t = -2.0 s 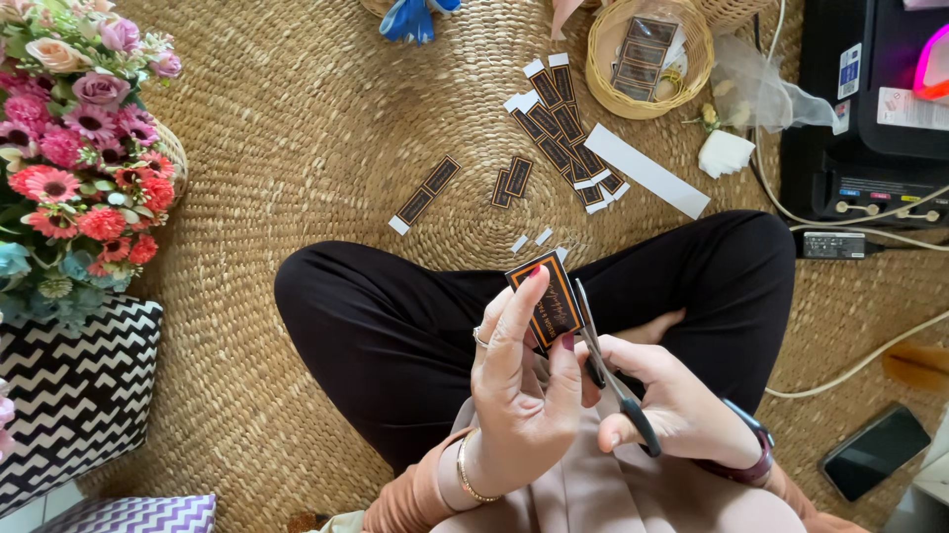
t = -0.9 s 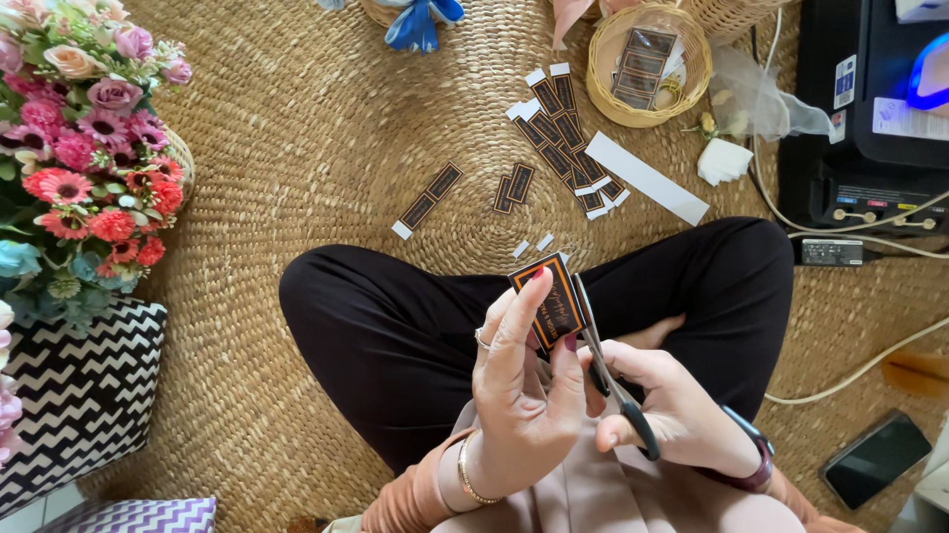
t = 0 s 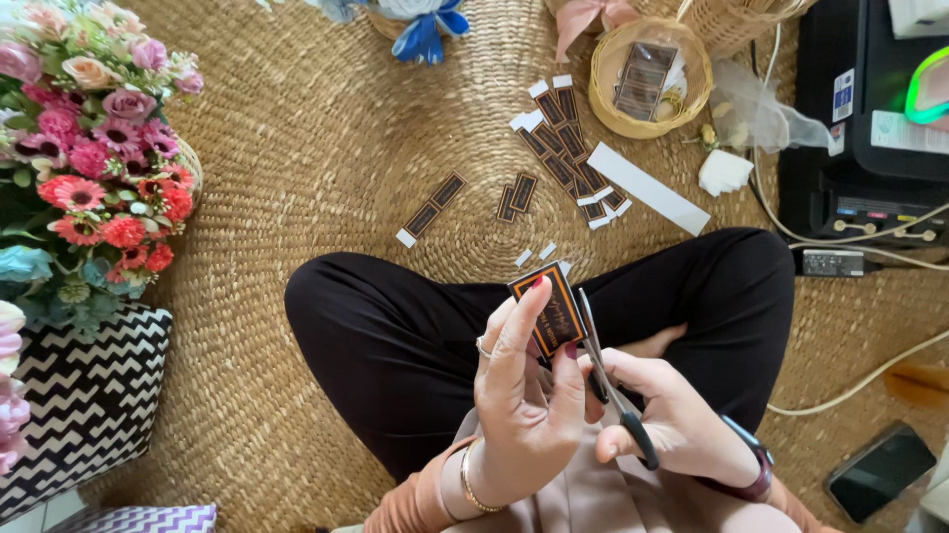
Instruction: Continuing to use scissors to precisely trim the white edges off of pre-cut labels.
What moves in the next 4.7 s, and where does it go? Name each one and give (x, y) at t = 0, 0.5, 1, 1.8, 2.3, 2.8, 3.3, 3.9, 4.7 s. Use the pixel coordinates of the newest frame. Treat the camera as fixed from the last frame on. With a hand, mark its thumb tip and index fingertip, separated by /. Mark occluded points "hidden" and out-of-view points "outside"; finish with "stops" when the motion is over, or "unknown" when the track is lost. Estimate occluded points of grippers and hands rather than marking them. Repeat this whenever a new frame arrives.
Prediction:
black-handled scissors: (607, 382) (605, 382) (605, 384) (603, 384) (603, 383) (603, 384) (603, 383) (602, 386) (589, 371)
left hand: (559, 351)/(536, 294) (561, 350)/(534, 294) (561, 350)/(532, 296) (561, 352)/(532, 298) (563, 352)/(530, 296) (562, 355)/(532, 297) (562, 353)/(531, 299) (561, 354)/(531, 301) (541, 339)/(535, 299)
right hand: (611, 455)/(568, 385) (608, 453)/(573, 382) (609, 453)/(573, 382) (600, 453)/(575, 384) (600, 452)/(575, 389) (596, 449)/(574, 387) (596, 450)/(575, 391) (592, 450)/(575, 389) (579, 439)/(571, 384)

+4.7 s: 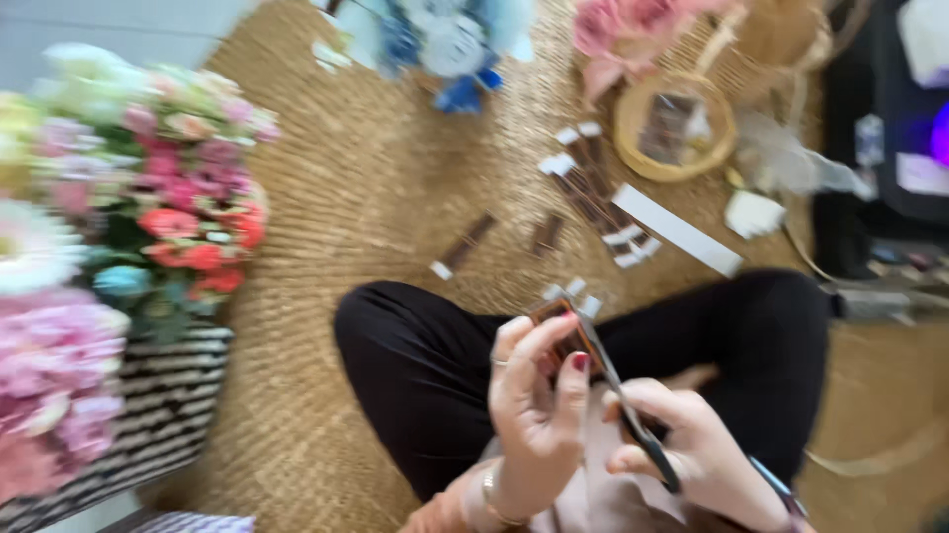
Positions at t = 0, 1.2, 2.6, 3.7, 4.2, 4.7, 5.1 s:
black-handled scissors: (623, 403) (648, 402) (651, 421) (644, 423) stops
single black label with gold border: (569, 338) (586, 349) (610, 372) (607, 370) stops
left hand: (575, 361)/(570, 325) (587, 354)/(541, 314) (615, 369)/(611, 384) stops
right hand: (611, 468)/(605, 416) (635, 466)/(630, 417) (660, 491)/(614, 431) (635, 487)/(612, 428) stops

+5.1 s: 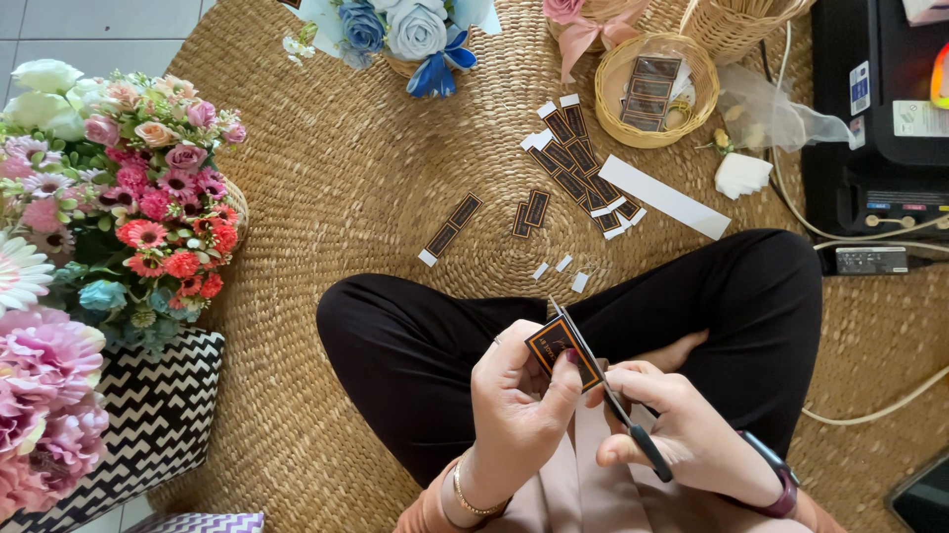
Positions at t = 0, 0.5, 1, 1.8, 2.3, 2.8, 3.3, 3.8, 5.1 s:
right hand: (603, 461)/(587, 409) (621, 469)/(587, 404) (616, 466)/(589, 408) (607, 468)/(589, 412) (601, 464)/(590, 411) (603, 465)/(591, 412) (616, 474)/(590, 416) (613, 470)/(593, 414) (607, 469)/(593, 417)

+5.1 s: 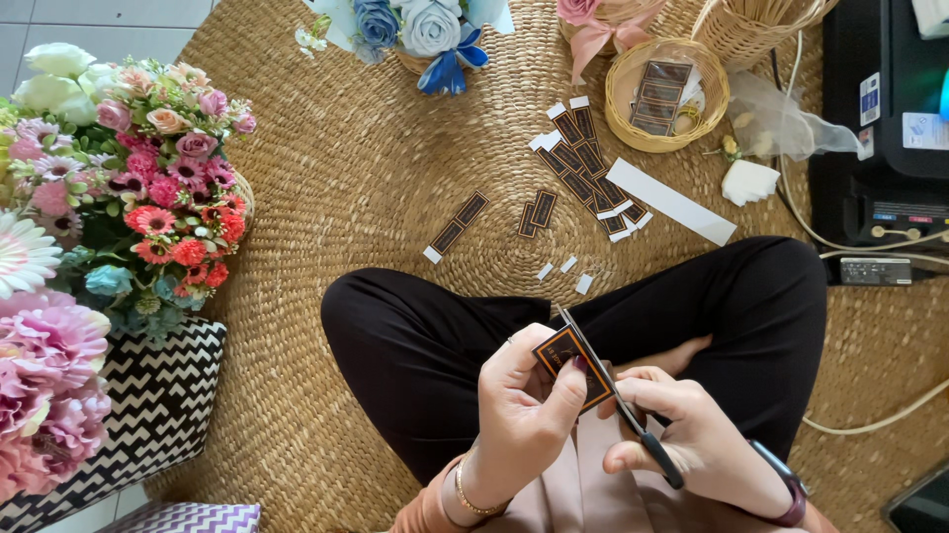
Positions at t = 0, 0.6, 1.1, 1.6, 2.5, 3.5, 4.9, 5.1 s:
single black label with gold border: (574, 369) (574, 369) (581, 370) (584, 374) (599, 382) stops
left hand: (579, 361)/(578, 374) (569, 349)/(576, 377) (573, 350)/(585, 374) (577, 351)/(584, 380) (596, 357)/(597, 381) (592, 359)/(592, 385) stops
right hand: (611, 469)/(598, 417) (607, 472)/(596, 419) (610, 473)/(600, 418) (615, 471)/(595, 405) (629, 477)/(591, 396) (617, 471)/(595, 399) (621, 471)/(602, 410) (617, 471)/(602, 410)

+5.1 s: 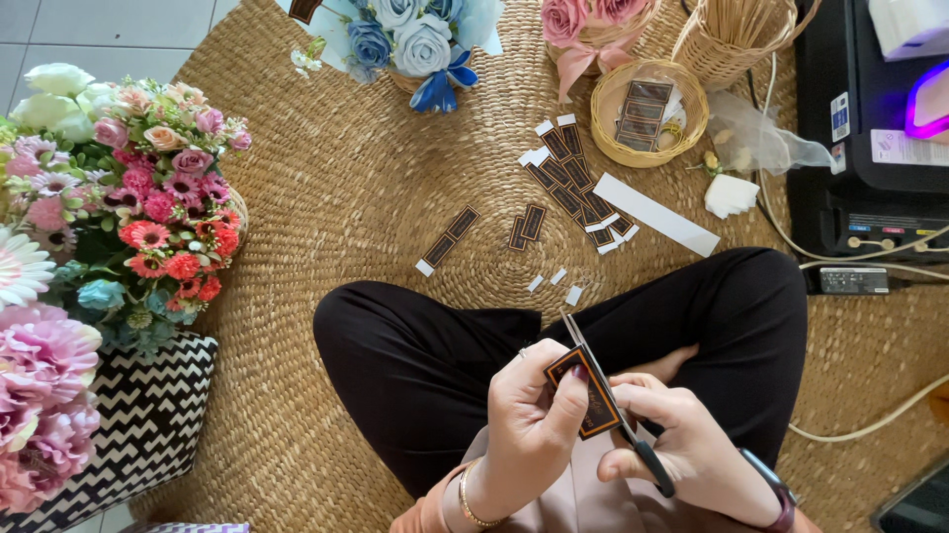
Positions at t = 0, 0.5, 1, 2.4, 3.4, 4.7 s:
black-handled scissors: (621, 416) (620, 416) (623, 414) (672, 276) (664, 277) (665, 280)
single black label with gold border: (583, 392) (583, 393) (583, 394) (528, 231) stops
left hand: (579, 367)/(581, 394) (579, 367)/(581, 393) (579, 369)/(581, 395) (510, 348)/(485, 339) (528, 283)/(521, 265) (516, 257)/(521, 256)
right hand: (605, 476)/(591, 417) (603, 477)/(588, 410) (605, 472)/(590, 410) (642, 285)/(644, 281) (635, 286)/(638, 283) (636, 289)/(637, 286)

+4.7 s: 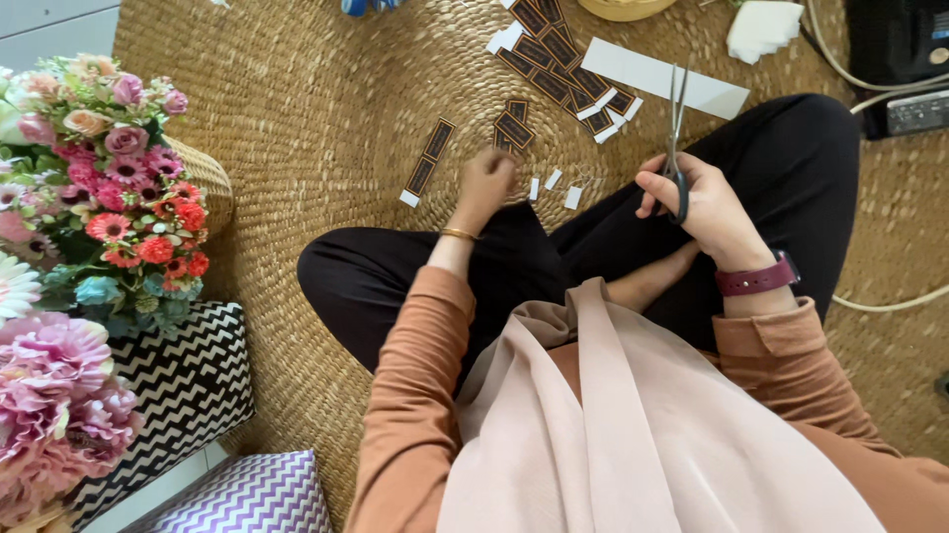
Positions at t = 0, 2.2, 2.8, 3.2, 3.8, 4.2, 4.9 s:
black-handled scissors: (673, 157) hidden hidden hidden (652, 46) (592, 104) (549, 207)
strip of two black labels with white end: (427, 161) (428, 116) (433, 115) (470, 131) (522, 135) (443, 165) (411, 206)
left hand: (510, 160)/(517, 159) (441, 114)/(433, 115) (444, 114)/(438, 116) (484, 136)/(485, 126) (451, 150)/(477, 125) (502, 126)/(524, 163) (473, 143)/(488, 166)

